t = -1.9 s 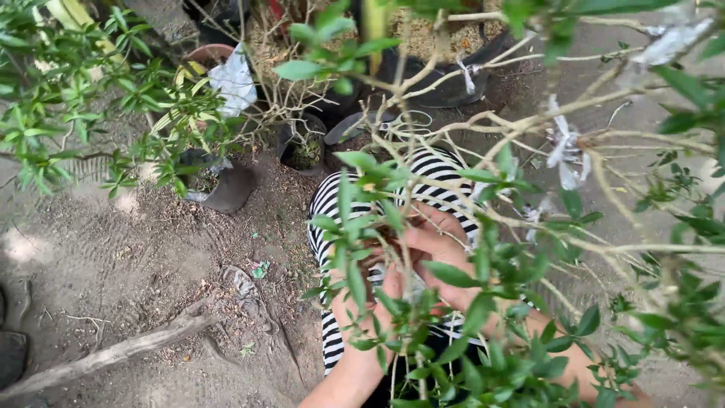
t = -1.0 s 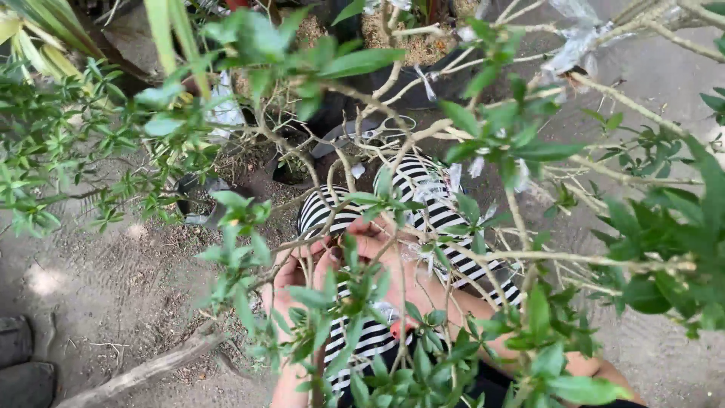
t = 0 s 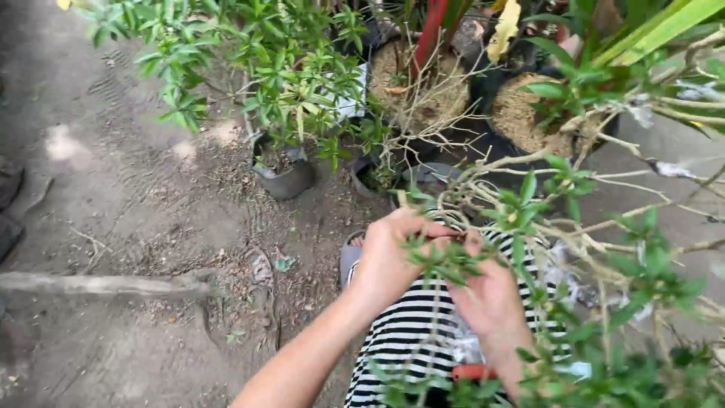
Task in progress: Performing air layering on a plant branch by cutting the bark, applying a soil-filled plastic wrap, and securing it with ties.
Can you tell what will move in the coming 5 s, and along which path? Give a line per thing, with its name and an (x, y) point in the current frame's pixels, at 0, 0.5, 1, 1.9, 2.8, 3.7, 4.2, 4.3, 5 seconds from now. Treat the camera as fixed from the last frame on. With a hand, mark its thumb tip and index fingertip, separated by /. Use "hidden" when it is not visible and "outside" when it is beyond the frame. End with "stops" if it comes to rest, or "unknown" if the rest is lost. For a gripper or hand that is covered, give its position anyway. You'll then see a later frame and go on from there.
thin leafy shrub branch: (447, 255) (517, 280) (476, 279) (498, 294) (492, 298) (486, 299) (488, 301) (489, 302) (474, 299)
left hand: (442, 246)/(446, 236) (503, 266)/(503, 257) (484, 269)/(484, 260) (490, 257)/(488, 258) (466, 262)/(466, 264) (462, 268)/(468, 260) (488, 275)/(494, 271) (494, 275)/(498, 272) (479, 263)/(478, 263)
right hand: (471, 253)/(470, 233) (513, 287)/(511, 262) (493, 277)/(489, 259) (518, 267)/(518, 275) (556, 313)/(528, 264) (484, 365)/(516, 275) (502, 298)/(513, 269) (500, 296)/(510, 265) (488, 321)/(521, 276)

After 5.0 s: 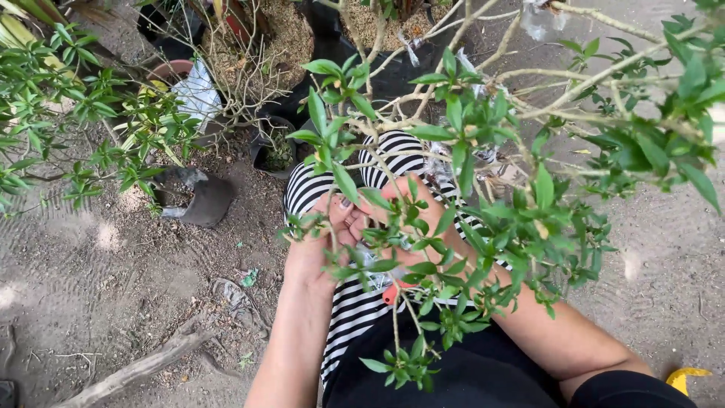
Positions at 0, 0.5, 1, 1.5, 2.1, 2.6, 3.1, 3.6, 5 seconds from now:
thin leafy shrub branch: (360, 238) (364, 235) (353, 233) (359, 229) (355, 226) (359, 226) (354, 225) (356, 229) (329, 259)
left hand: (344, 205)/(347, 204) (340, 195)/(343, 190) (337, 204)/(344, 192) (332, 208)/(341, 185) (331, 198)/(342, 181) (336, 199)/(346, 182) (335, 202)/(344, 185) (338, 205)/(346, 188) (328, 221)/(336, 203)
right hand: (384, 248)/(390, 191) (476, 283)/(466, 255) (620, 261)/(616, 213) (535, 264)/(531, 243) (456, 248)/(457, 243) (527, 255)/(530, 246) (611, 201)/(621, 190) (575, 220)/(575, 205) (523, 238)/(504, 224)

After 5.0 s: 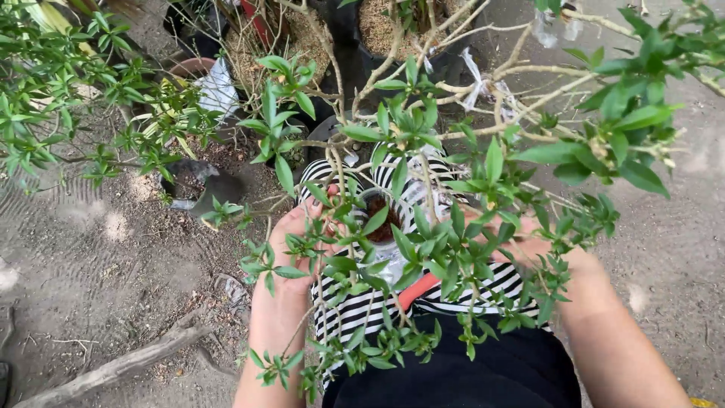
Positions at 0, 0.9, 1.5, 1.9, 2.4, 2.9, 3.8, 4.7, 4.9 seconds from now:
thin leafy shrub branch: (319, 247) (329, 239) (337, 238) (335, 240) (339, 239) (345, 243) (346, 247) (339, 245) (346, 243)
clear plastic wrap strip: hidden (380, 200) (356, 233) (353, 196) (355, 223) hidden hidden hidden hidden
left hand: (321, 210)/(332, 193) (326, 212)/(334, 189) (332, 200)/(342, 194) (332, 213)/(346, 203) (331, 211)/(347, 196) (333, 213)/(339, 204) (333, 215)/(339, 210) (328, 213)/(330, 212) (331, 210)/(332, 213)
right hand: (516, 245)/(498, 230) (401, 318)/(388, 235) (386, 240)/(371, 231) (370, 219)/(343, 199) (356, 209)/(354, 190) (353, 213)/(348, 188) (346, 209)/(351, 204) (352, 213)/(352, 204) (356, 203)/(351, 189)

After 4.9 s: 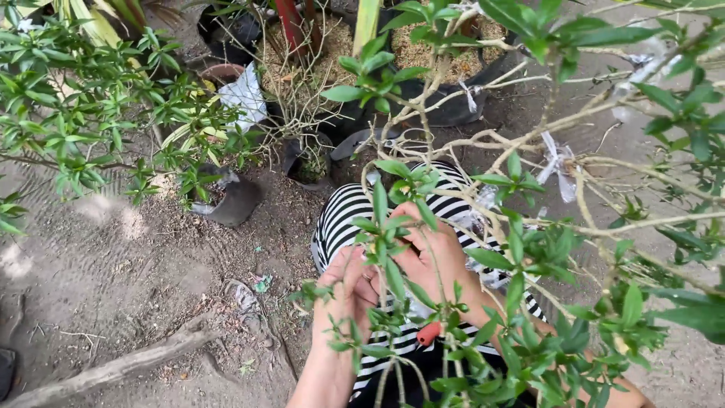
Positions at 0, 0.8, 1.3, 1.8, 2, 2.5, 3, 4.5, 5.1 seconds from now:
thin leafy shrub branch: (379, 289) (375, 275) (371, 271) (378, 273) (383, 270) (381, 272) (378, 271) (369, 279) (376, 279)
clear plastic wrap strip: hidden (387, 244) (380, 244) (385, 248) (385, 250) (383, 256) (380, 248) (369, 270) (378, 270)
left hand: (365, 254)/(366, 255) (367, 239)/(364, 244) (368, 233)/(352, 250) (361, 241)/(356, 239) (365, 241)/(357, 246) (377, 238)/(365, 242) (381, 241)/(370, 244) (364, 230)/(365, 232) (365, 232)/(368, 234)
right hand: (391, 247)/(387, 233) (400, 226)/(407, 234) (404, 233)/(406, 238) (406, 274)/(393, 241) (398, 241)/(388, 247) (389, 240)/(389, 248) (388, 266)/(382, 249) (369, 271)/(369, 267) (376, 271)/(378, 271)

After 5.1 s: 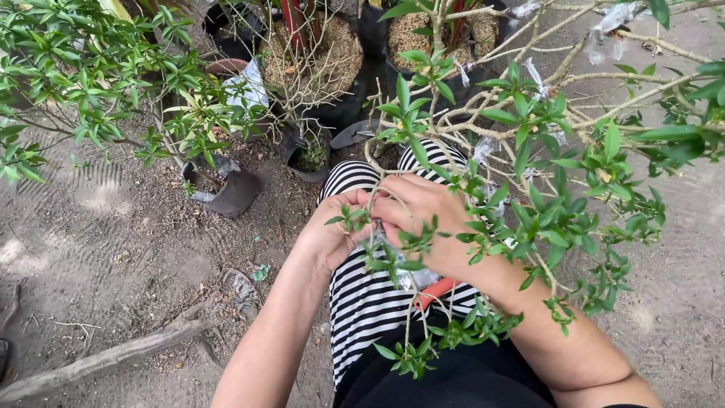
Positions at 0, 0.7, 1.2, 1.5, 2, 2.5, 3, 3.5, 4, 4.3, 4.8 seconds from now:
thin leafy shrub branch: (376, 238) (377, 237) (380, 235) (378, 235) (372, 234) (378, 244) (379, 253) (378, 244) (375, 236) (369, 229) (378, 228)
clear plastic wrap strip: (378, 230) (382, 203) (392, 198) (397, 202) (382, 215) (380, 214) (373, 212) (378, 211) (388, 203) (349, 198) (353, 200)
left hand: (366, 202)/(369, 205) (372, 203)/(367, 203) (370, 207)/(365, 208) (374, 212)/(369, 207) (373, 209)/(364, 204) (368, 213)/(360, 211) (372, 222)/(365, 235) (368, 219)/(367, 214) (370, 219)/(365, 213) (357, 214)/(365, 211) (370, 215)/(374, 205)
right hand: (377, 217)/(379, 217) (398, 192)/(395, 186) (414, 191)/(418, 189) (420, 185)/(420, 176) (403, 223)/(398, 207) (416, 196)/(420, 206) (379, 204)/(372, 203) (367, 210)/(348, 195) (377, 202)/(371, 194) (388, 220)/(390, 199) (390, 205)/(386, 190)

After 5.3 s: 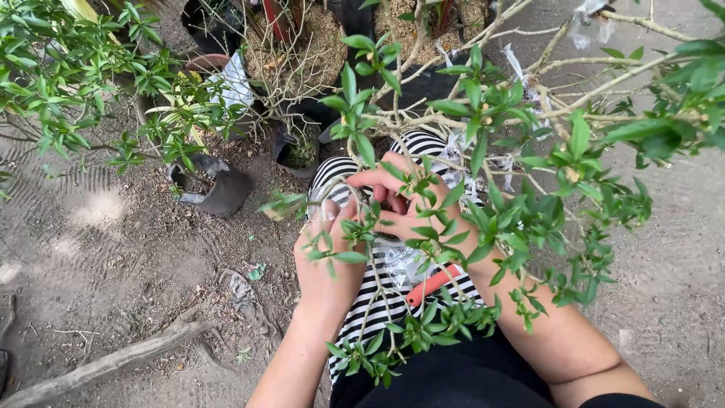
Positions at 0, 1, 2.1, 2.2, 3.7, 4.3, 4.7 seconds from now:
clear plastic wrap strip: (335, 204) (377, 188) (366, 209) (365, 206) (358, 195) (352, 224) (350, 230)
left hand: (362, 214)/(359, 198) (350, 214)/(361, 200) (361, 205)/(356, 200) (362, 202)/(355, 201) (359, 193)/(363, 204) (351, 209)/(355, 204) (356, 206)/(352, 205)
right hand: (360, 217)/(353, 184) (394, 174)/(392, 182) (398, 231)/(391, 224) (399, 234)/(386, 215) (399, 235)/(356, 216) (384, 226)/(359, 200) (358, 227)/(355, 229)

